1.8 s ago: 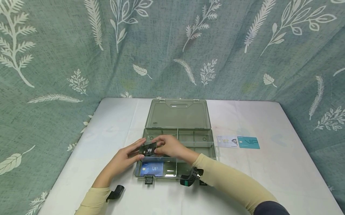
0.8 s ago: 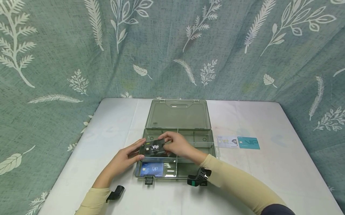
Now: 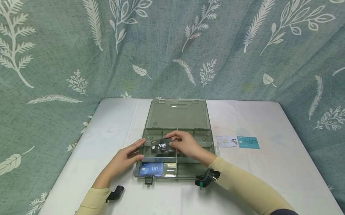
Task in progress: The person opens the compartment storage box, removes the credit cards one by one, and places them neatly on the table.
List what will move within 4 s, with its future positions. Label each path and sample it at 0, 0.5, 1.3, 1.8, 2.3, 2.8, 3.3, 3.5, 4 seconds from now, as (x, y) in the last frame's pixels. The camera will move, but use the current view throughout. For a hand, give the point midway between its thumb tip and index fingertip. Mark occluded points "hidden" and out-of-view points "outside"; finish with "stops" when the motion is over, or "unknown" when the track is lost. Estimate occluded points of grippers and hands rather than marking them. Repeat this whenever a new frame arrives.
black VIP card: (162, 146) (167, 146) (183, 146) (194, 146) (207, 146) (220, 147) (231, 149) (233, 151) (231, 155)
right hand: (161, 141) (167, 140) (182, 140) (193, 141) (206, 140) (218, 142) (231, 144) (233, 146) (229, 150)

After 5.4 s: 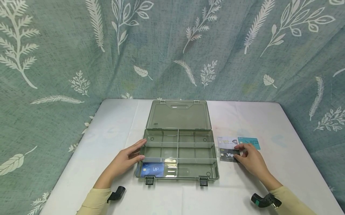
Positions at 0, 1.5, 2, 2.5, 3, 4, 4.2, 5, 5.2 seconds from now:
right hand: (228, 152) (215, 150) (205, 151) (192, 153) (178, 155) (158, 161) (157, 162) (152, 165) (152, 165)

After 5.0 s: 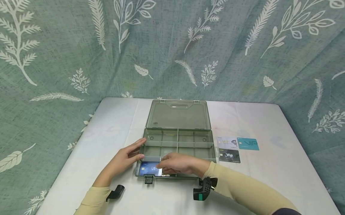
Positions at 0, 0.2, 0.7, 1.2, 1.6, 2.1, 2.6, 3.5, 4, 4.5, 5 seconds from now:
blue VIP card: (151, 168) (151, 168) (150, 168) (148, 167) (146, 166) (145, 166) (145, 166) (148, 166) (153, 164) (158, 163) (165, 159)
right hand: (152, 164) (152, 165) (153, 162) (151, 159) (147, 155) (142, 156) (139, 161) (144, 161) (150, 159) (156, 156) (164, 153)

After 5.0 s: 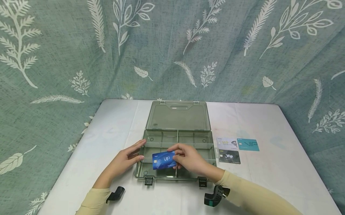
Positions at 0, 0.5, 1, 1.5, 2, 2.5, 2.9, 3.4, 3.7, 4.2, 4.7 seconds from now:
blue VIP card: (164, 160) (174, 158) (186, 156) (198, 154) (212, 152) (226, 151) (237, 151) (249, 154) (252, 156) stops
right hand: (164, 154) (174, 152) (186, 149) (198, 148) (212, 146) (225, 144) (236, 145) (248, 149) (251, 151) (249, 153) (248, 154)

